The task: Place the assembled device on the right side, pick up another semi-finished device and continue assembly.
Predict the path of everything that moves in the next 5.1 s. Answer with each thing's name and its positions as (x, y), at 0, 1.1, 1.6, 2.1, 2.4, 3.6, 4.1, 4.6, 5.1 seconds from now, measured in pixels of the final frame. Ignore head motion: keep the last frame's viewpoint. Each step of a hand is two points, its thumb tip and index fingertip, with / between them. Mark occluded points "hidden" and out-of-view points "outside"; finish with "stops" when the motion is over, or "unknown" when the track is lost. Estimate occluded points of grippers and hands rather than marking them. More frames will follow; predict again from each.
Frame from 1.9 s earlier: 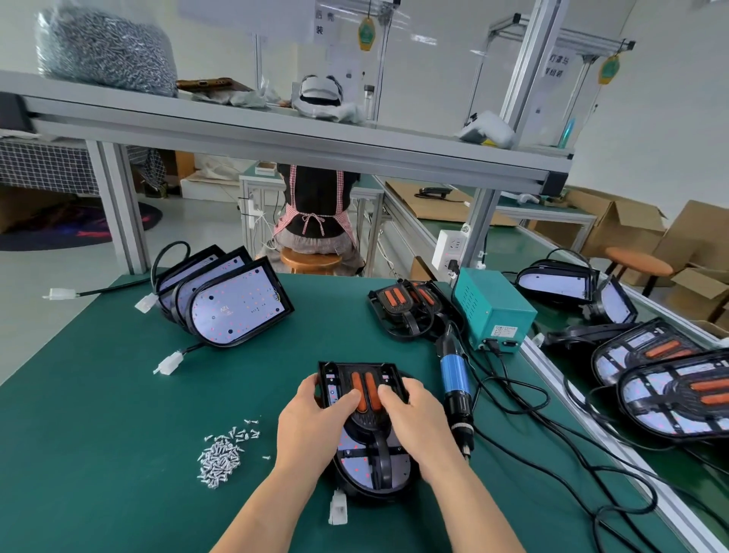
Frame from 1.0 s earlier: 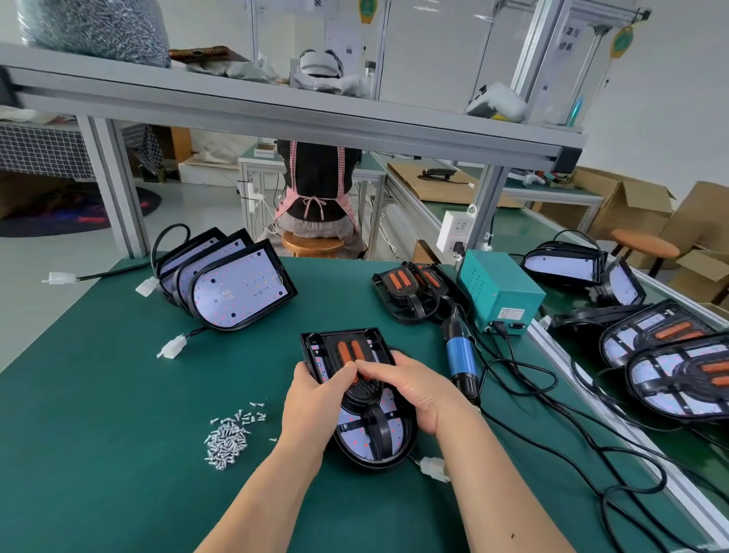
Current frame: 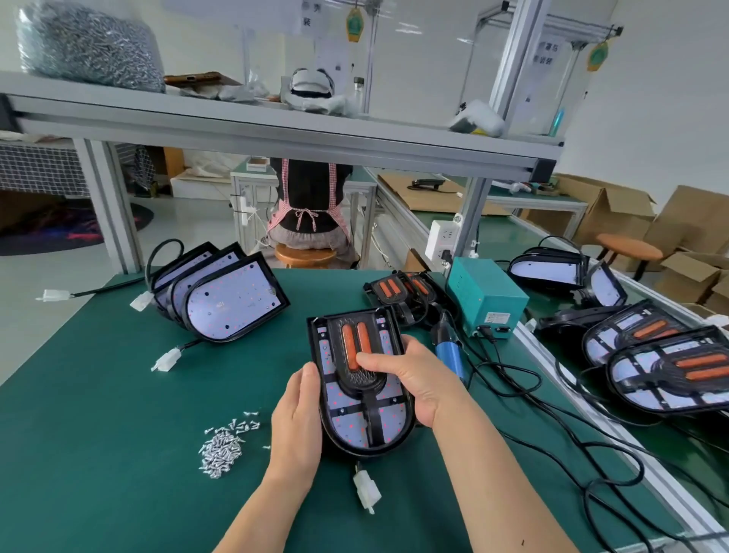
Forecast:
assembled black lamp unit with orange strips: (361, 380) outside outside outside outside (643, 366) stops
black cover frame with orange strips: (392, 298) (392, 298) (392, 298) (392, 298) (392, 298) (391, 303) (377, 333) stops
left hand: (311, 362)/(336, 372) (329, 387)/(344, 390) (337, 387)/(346, 384) (343, 388)/(352, 390) (341, 388)/(351, 390) (340, 389)/(350, 393) (344, 385)/(351, 395) (223, 331)/(183, 332) (208, 331)/(201, 348)
right hand: (355, 362)/(370, 340) outside (723, 400)/outside (715, 449)/outside (676, 408)/(725, 398) (393, 355)/(391, 336) (361, 381)/(354, 359) (364, 376)/(355, 357) (365, 370)/(355, 353)

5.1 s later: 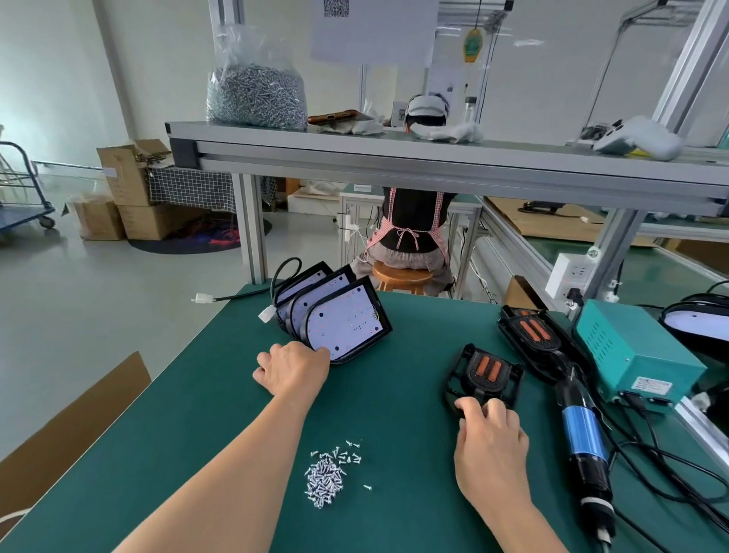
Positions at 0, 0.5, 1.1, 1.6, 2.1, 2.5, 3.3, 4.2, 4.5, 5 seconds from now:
black cover frame with orange strips: (484, 377) (505, 366) (495, 372) (480, 389) (477, 416) (475, 422) (477, 443) (482, 466) stops
black lamp base with white LED panel and cable: (345, 322) (400, 346) (460, 399) (465, 404) (463, 434) (468, 443) (475, 465) (486, 490) stops
blue and black electric screwdriver: (583, 434) (583, 434) (583, 434) (583, 434) (583, 434) (583, 434) (583, 434) (585, 431) (576, 424) (607, 435)
left hand: (315, 350)/(308, 365) (396, 372)/(392, 381) (477, 431)/(465, 483) (427, 405)/(427, 425) (460, 457)/(441, 481) (459, 459)/(438, 483) (367, 470)/(376, 463) (432, 454)/(442, 457) (434, 451)/(447, 450) (433, 452)/(448, 446)
right hand: (471, 421)/(460, 399) (495, 412)/(492, 396) (488, 419)/(479, 400) (474, 449)/(459, 440) (494, 474)/(485, 451) (501, 475)/(485, 451) (488, 488)/(483, 466) (573, 430)/(610, 416) (558, 431)/(601, 425) (592, 392)/(589, 405)

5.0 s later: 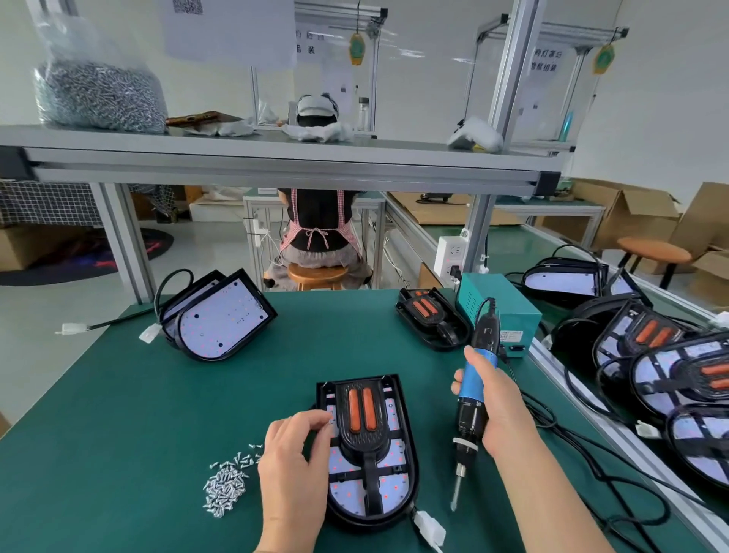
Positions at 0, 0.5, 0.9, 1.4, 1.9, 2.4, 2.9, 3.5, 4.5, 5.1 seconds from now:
black lamp base with white LED panel and cable: (368, 453) (368, 453) (368, 453) (368, 453) (368, 453) (368, 453) (368, 453) (377, 456) (379, 461) (380, 463)
blue and black electric screwdriver: (476, 382) (463, 378) (460, 380) (450, 383) (441, 382) (439, 377) (447, 375) (460, 349) (467, 288) (448, 299)
small silver screw: hidden hidden (352, 419) (342, 424) (349, 429) (351, 416) (364, 414) (380, 398) (400, 379) (393, 395)
left hand: (332, 431)/(340, 422) (344, 432)/(355, 425) (350, 428)/(352, 418) (339, 428)/(341, 418) (336, 435)/(343, 440) (340, 422)/(347, 425) (352, 406)/(333, 370) (368, 396)/(325, 370) (368, 413)/(347, 396) (369, 411)/(347, 398)
right hand: (459, 349)/(460, 360) (466, 332)/(456, 352) (464, 335)/(459, 358) (448, 340)/(448, 362) (432, 344)/(433, 362) (432, 340)/(433, 357) (438, 339)/(439, 356) (471, 311)/(454, 331) (466, 251)/(463, 267) (437, 271)/(442, 280)

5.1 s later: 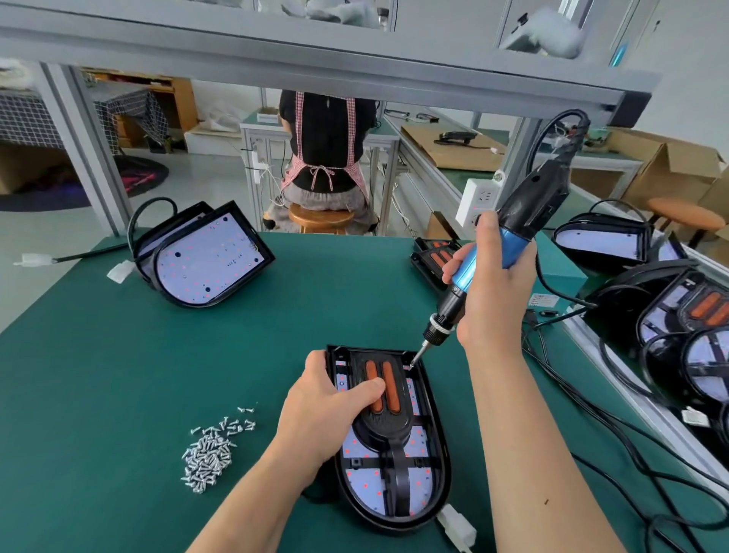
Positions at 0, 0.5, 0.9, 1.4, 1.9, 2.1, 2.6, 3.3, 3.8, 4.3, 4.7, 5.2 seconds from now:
black cover frame with orange strips: (384, 415) (384, 415) (386, 414) (383, 419) (384, 436) (386, 446) (360, 511) outside stops
blue and black electric screwdriver: (492, 253) (482, 252) (476, 250) (452, 259) (483, 252) (516, 256) (510, 387) (504, 385) (506, 384) (514, 379) (507, 378) (505, 377)
left hand: (381, 382)/(353, 363) (381, 381)/(354, 364) (382, 381)/(353, 363) (381, 382)/(353, 364) (382, 385)/(355, 364) (385, 386)/(356, 364) (385, 372)/(344, 363) (236, 401)/(249, 402) (369, 418)/(386, 407) (411, 447)/(437, 450) (399, 485)/(428, 475) (410, 437)/(433, 423)
right hand: (482, 216)/(485, 228) (464, 221)/(469, 228) (447, 231)/(458, 239) (418, 236)/(421, 233) (453, 228)/(447, 219) (503, 211)/(493, 218) (519, 345)/(499, 354) (512, 344)/(492, 351) (524, 339)/(496, 349) (540, 338)/(509, 348) (528, 337)/(504, 349) (514, 335)/(497, 348)

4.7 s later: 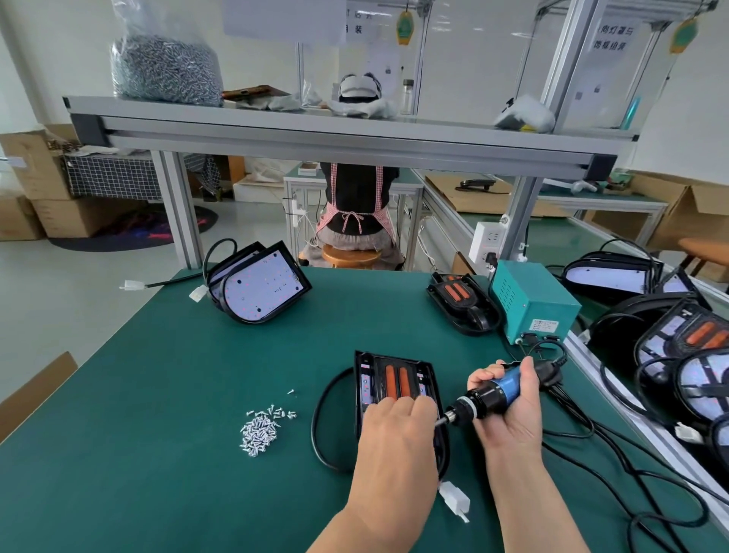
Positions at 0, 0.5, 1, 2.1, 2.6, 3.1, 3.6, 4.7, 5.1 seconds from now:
black cover frame with orange strips: (399, 387) (399, 387) (399, 387) (399, 387) (399, 387) (399, 387) (399, 387) (391, 402) (393, 403)
blue and black electric screwdriver: (505, 388) (502, 386) (507, 390) (503, 388) (502, 386) (500, 383) (498, 384) (495, 329) (495, 329)
small silver screw: (433, 424) (430, 423) (427, 423) hidden hidden hidden (416, 432) (427, 436) (427, 438)
left hand: (405, 458)/(427, 445) (415, 418)/(432, 407) (402, 426)/(420, 410) (394, 449)/(425, 433) (411, 421)/(423, 398) (395, 423)/(421, 391) (378, 378)/(343, 370) (397, 393)/(379, 385) (396, 392)/(379, 384)
right hand: (521, 352)/(502, 362) (509, 350)/(495, 361) (524, 352)/(504, 363) (517, 350)/(500, 362) (513, 348)/(499, 361) (504, 348)/(493, 361) (501, 348)/(492, 360) (472, 295)/(481, 306) (472, 299)/(481, 308)

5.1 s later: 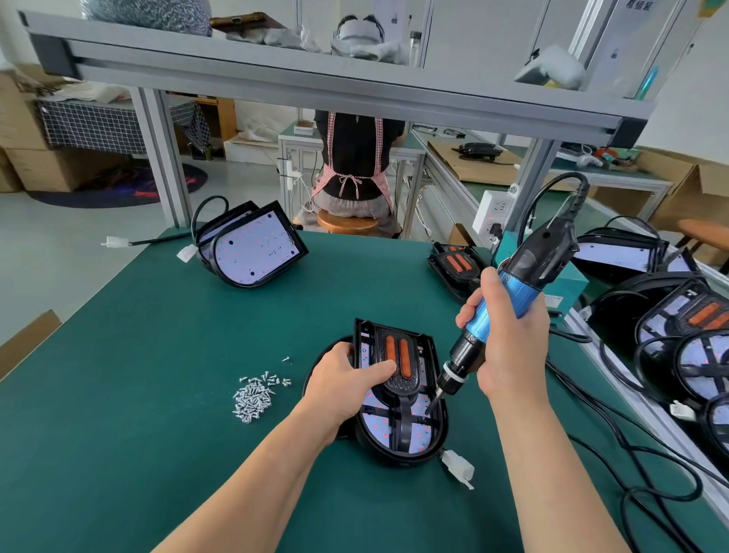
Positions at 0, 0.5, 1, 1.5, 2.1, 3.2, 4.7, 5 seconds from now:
black cover frame with orange strips: (399, 376) (401, 378) (403, 379) (399, 380) (401, 375) (411, 357) stops
blue and black electric screwdriver: (506, 302) (495, 308) (483, 302) (544, 281) (487, 351) stops
left hand: (396, 364)/(378, 355) (397, 365)/(378, 355) (397, 366)/(378, 358) (395, 366)/(378, 356) (396, 364)/(377, 356) (277, 356)/(286, 358) (406, 381)/(426, 386) (401, 381)/(420, 379)
right hand: (484, 270)/(492, 279) (462, 285)/(475, 285) (446, 291)/(460, 295) (514, 256)/(524, 247) (494, 314)/(482, 323) (493, 313)/(484, 320) (503, 313)/(487, 324) (505, 313)/(488, 325)

